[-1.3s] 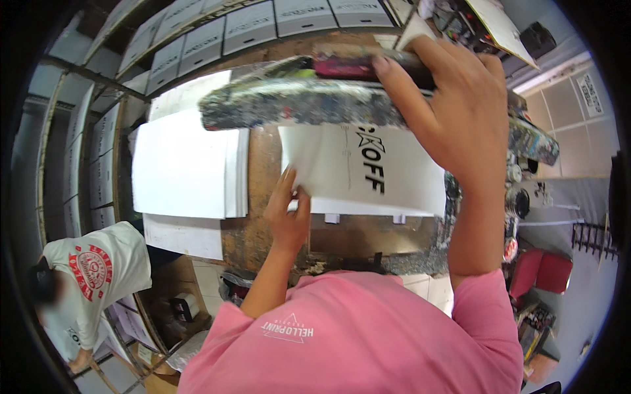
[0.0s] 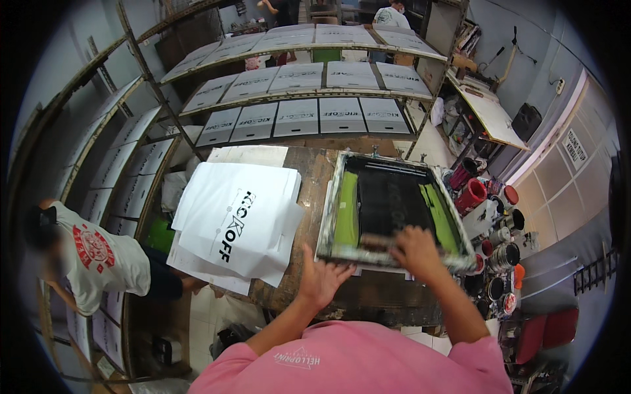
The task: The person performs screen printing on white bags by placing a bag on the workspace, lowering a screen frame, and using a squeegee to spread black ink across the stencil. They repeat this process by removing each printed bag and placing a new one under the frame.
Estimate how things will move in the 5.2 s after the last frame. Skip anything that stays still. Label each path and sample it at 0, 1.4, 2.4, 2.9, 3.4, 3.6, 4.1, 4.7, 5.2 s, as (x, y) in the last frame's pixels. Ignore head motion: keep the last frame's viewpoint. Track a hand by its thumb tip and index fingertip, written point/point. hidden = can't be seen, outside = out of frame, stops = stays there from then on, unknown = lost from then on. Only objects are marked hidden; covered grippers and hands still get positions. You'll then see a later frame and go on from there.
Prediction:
ink-stained screen printing frame: (392, 209) (389, 221) (405, 179) (403, 164) (411, 178) (410, 178) (390, 217) (384, 221) (384, 221)
wooden squeegee: (396, 245) (387, 273) (403, 168) (410, 143) (410, 169) (407, 169) (394, 253) (379, 190) (377, 268)
white KICKOFF bag: hidden hidden (373, 246) (375, 223) (268, 229) (244, 226) stops
left hand: (307, 247)/(329, 248) (303, 272)/(316, 282) (354, 272)/(334, 253) (318, 230)/(316, 217) (200, 235)/(190, 223) (191, 222)/(178, 217) (300, 257)/(325, 260) (296, 280)/(312, 297) (297, 277)/(309, 292)
right hand: (388, 252)/(399, 233) (375, 281)/(379, 270) (399, 171)/(415, 167) (403, 143)/(420, 144) (398, 165)/(416, 164) (400, 167)/(417, 154) (392, 254)/(388, 241) (372, 195)/(373, 185) (365, 278)/(367, 262)

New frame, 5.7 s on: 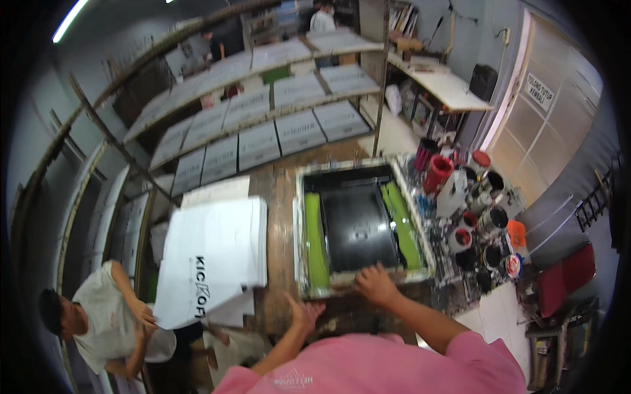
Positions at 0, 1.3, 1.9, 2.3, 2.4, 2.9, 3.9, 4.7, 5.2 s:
ink-stained screen printing frame: (359, 225) (354, 179) (358, 179) (357, 179) (389, 185) (357, 224) (357, 224) (352, 190) (336, 164)
wooden squeegee: (367, 277) (341, 168) (346, 174) (344, 183) (365, 186) (366, 275) (355, 228) (345, 179) (334, 150)
white KICKOFF bag: hidden (344, 235) (266, 249) (209, 257) (236, 247) (221, 252) stops
white KICKOFF bag: hidden (317, 244) (317, 244) (317, 244) (317, 244) hidden hidden (355, 243) (355, 230)
left hand: (283, 292)/(306, 292) (325, 248)/(316, 240) (224, 275)/(212, 264) (171, 270)/(158, 264) (188, 256)/(174, 252) (280, 291)/(307, 294) (291, 298)/(308, 303) (335, 286)/(312, 268) (320, 250)/(311, 240)
right hand: (355, 289)/(359, 276) (340, 166)/(356, 159) (345, 174)/(363, 166) (339, 187)/(356, 178) (339, 186)/(355, 167) (353, 284)/(357, 273) (346, 234)/(353, 229) (340, 182)/(357, 174) (328, 154)/(348, 145)

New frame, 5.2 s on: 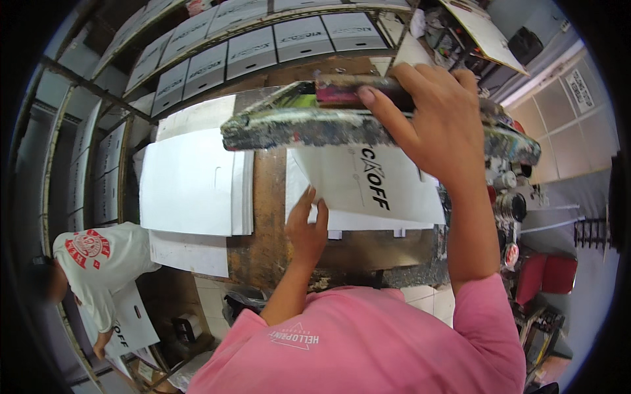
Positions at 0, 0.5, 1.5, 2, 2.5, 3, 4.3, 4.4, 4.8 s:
ink-stained screen printing frame: (375, 120) (363, 130) (368, 170) (368, 170) (368, 170) (368, 170) (381, 120) (381, 118) (386, 127)
wooden squeegee: (373, 92) (377, 104) (374, 164) (360, 134) (364, 233) (372, 229) (382, 103) (380, 102) (383, 124)
white KICKOFF bag: (367, 182) (253, 202) (205, 198) (205, 198) (205, 198) (205, 198) (205, 198) (205, 198) hidden
white KICKOFF bag: (360, 222) (360, 222) hidden hidden hidden hidden (320, 194) (308, 198) (196, 203)
left hand: (319, 205)/(310, 191) (181, 225)/(168, 211) (271, 243)/(299, 244) (276, 248)/(293, 254) (273, 242)/(291, 245) (265, 237)/(294, 231) (257, 223)/(242, 207) (247, 225)/(231, 209) (156, 222)/(140, 205)
right hand: (364, 100)/(397, 88) (377, 102)/(408, 96) (370, 173)/(362, 159) (350, 142)/(351, 127) (353, 241)/(354, 225) (355, 240)/(363, 226) (374, 102)/(404, 91) (374, 103)/(403, 90) (381, 125)/(405, 111)

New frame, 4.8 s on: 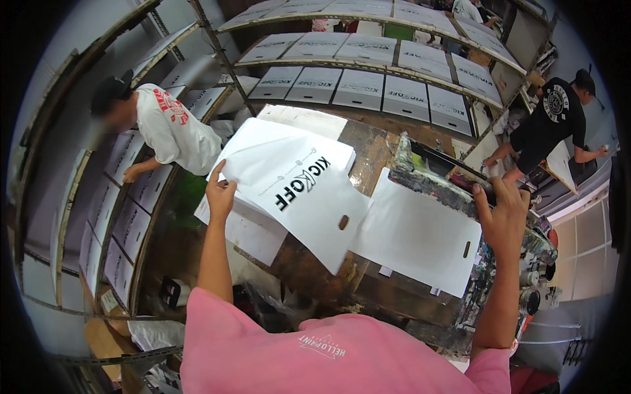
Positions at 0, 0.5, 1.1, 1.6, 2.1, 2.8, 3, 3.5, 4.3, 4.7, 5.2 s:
ink-stained screen printing frame: (465, 197) (468, 192) (426, 227) (426, 227) (426, 227) (467, 227) (474, 221) (492, 199) (459, 196) (470, 208) (428, 229)
wooden squeegee: (478, 189) (477, 191) (409, 285) (421, 239) (430, 218) (463, 238) (475, 226) (494, 195) (472, 193) (477, 203) (440, 202)
white KICKOFF bag: (298, 187) (276, 175) (276, 175) (276, 175) (276, 175) (276, 175) (276, 175) (276, 175) hidden hidden hidden
white KICKOFF bag: (419, 234) (419, 234) (419, 234) (419, 234) (419, 234) (419, 234) (411, 249) (419, 250) (316, 207) (295, 190) (295, 190)
left hand: (234, 185)/(226, 161) (287, 182)/(271, 161) (339, 256)/(355, 267) (329, 260)/(330, 280) (330, 258)/(325, 275) (371, 254)/(367, 230) (378, 272)/(367, 244) (396, 248)/(389, 231) (247, 196)/(243, 176) (322, 193)/(324, 177) (333, 262)/(339, 281)
right hand: (479, 188)/(492, 186) (475, 196)/(489, 179) (394, 289)/(403, 280) (404, 243)/(413, 233) (417, 215)/(424, 215) (439, 237)/(458, 230) (449, 222)/(470, 217) (465, 192)/(487, 188) (473, 193)/(488, 189) (469, 207)/(492, 185) (433, 207)/(433, 196)

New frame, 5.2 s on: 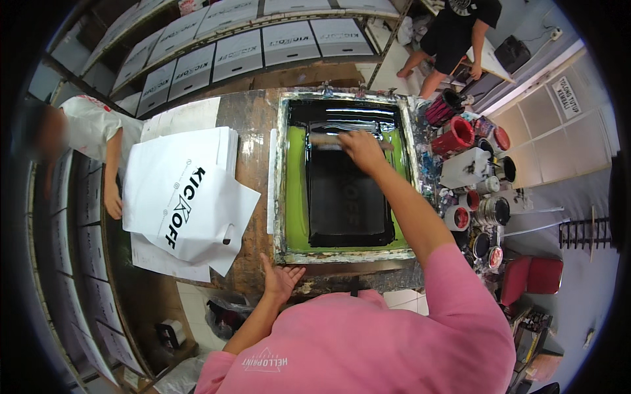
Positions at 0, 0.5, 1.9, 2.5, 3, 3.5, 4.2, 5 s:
ink-stained screen printing frame: (347, 175) (347, 175) (367, 173) (353, 139) (354, 136) (359, 158) (345, 177) (345, 177)
wooden squeegee: (350, 142) (341, 154) (360, 155) (356, 107) (364, 116) (368, 160) (346, 221) (345, 128)
white KICKOFF bag: hidden hidden (343, 197) (353, 188) (234, 190) (190, 189) stops
left hand: (261, 253)/(283, 262) (262, 258)/(282, 267) (313, 241)/(288, 217) (301, 201)/(293, 185) (170, 222)/(154, 207) (257, 226)/(260, 193) (264, 248)/(288, 255) (258, 260)/(282, 262)
right hand: (344, 149)/(339, 138) (331, 164)/(333, 150) (360, 163)/(382, 148) (360, 110)/(385, 98) (371, 119)/(395, 109) (370, 171)/(389, 126) (336, 233)/(336, 215) (330, 136)/(339, 127)

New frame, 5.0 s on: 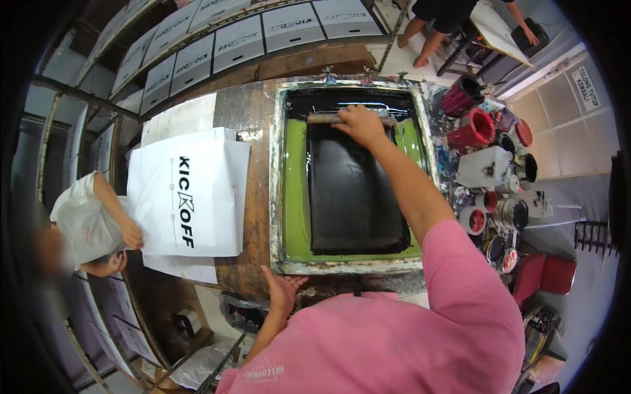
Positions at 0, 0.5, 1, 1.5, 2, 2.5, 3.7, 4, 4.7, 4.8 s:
ink-stained screen printing frame: (353, 175) (363, 191) (367, 166) (344, 120) (360, 124) (384, 131) (369, 152) (354, 171) stops
wooden squeegee: (351, 119) (365, 250) (344, 169) (319, 96) (336, 123) (371, 160) (355, 205) (358, 253) (349, 132) (349, 124)
white KICKOFF bag: hidden hidden (349, 205) (340, 192) (241, 209) (200, 194) (158, 284) stops
left hand: (261, 266)/(287, 262) (242, 267)/(285, 252) (317, 243)/(290, 217) (306, 209)/(295, 190) (181, 227)/(163, 208) (155, 201)/(133, 202) (206, 279)/(270, 235) (259, 260)/(295, 255) (270, 259)/(296, 265) (271, 260)/(297, 265)
right hand: (335, 128)/(344, 118) (343, 255)/(358, 236) (338, 178)/(370, 143) (313, 103)/(379, 96) (328, 128)/(384, 117) (334, 164)/(384, 155) (340, 217)/(364, 176) (344, 261)/(349, 246) (337, 142)/(340, 129) (333, 132)/(340, 122)

